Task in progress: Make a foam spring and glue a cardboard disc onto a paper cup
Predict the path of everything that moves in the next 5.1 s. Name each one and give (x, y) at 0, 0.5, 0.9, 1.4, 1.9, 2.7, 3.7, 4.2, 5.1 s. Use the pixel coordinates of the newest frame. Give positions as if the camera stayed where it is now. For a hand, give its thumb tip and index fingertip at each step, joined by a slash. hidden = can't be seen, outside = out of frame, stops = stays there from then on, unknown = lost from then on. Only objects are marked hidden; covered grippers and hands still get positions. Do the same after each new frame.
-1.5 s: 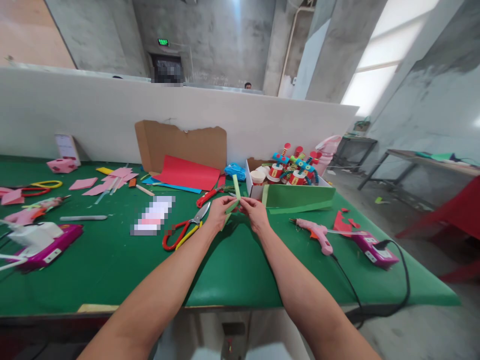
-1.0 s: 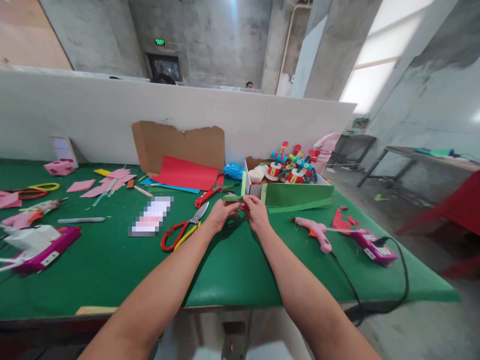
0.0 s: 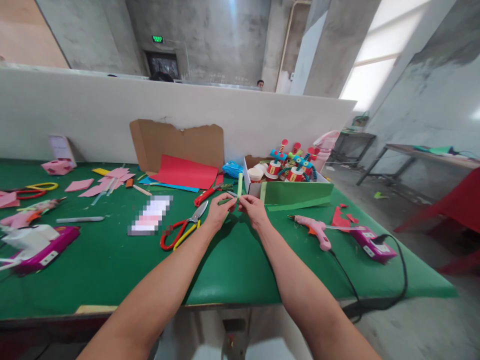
left hand: (238, 198)/(234, 203) (238, 196)/(233, 200) (235, 193)/(233, 197) (230, 189)/(230, 199) (236, 196)/(228, 200) (239, 198)/(234, 199) stops

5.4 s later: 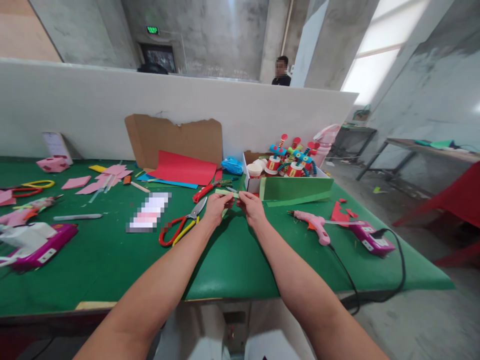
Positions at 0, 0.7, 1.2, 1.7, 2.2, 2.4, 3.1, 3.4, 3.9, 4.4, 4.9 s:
right hand: (236, 191)/(238, 193) (231, 194)/(238, 197) (231, 193)/(236, 199) (232, 194)/(235, 196) (230, 195)/(235, 197) (230, 195)/(235, 197) (229, 197)/(236, 200) (232, 194)/(238, 197) (232, 194)/(237, 197) (234, 195)/(237, 196) (252, 184)/(253, 189)

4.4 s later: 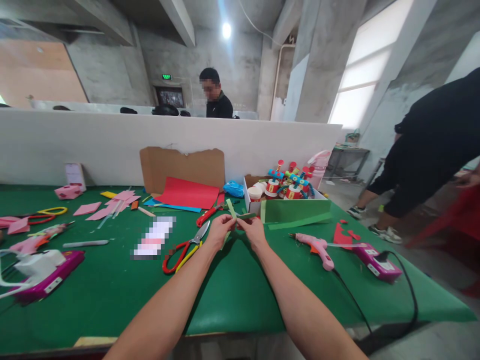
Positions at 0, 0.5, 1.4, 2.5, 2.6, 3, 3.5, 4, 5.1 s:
right hand: (235, 218)/(238, 220) (252, 208)/(253, 212) (236, 217)/(239, 217) (240, 214)/(240, 216) (237, 215)/(239, 216) (237, 215)/(237, 216) (235, 218)/(235, 220) (233, 221)/(235, 219) (235, 218)/(240, 220)

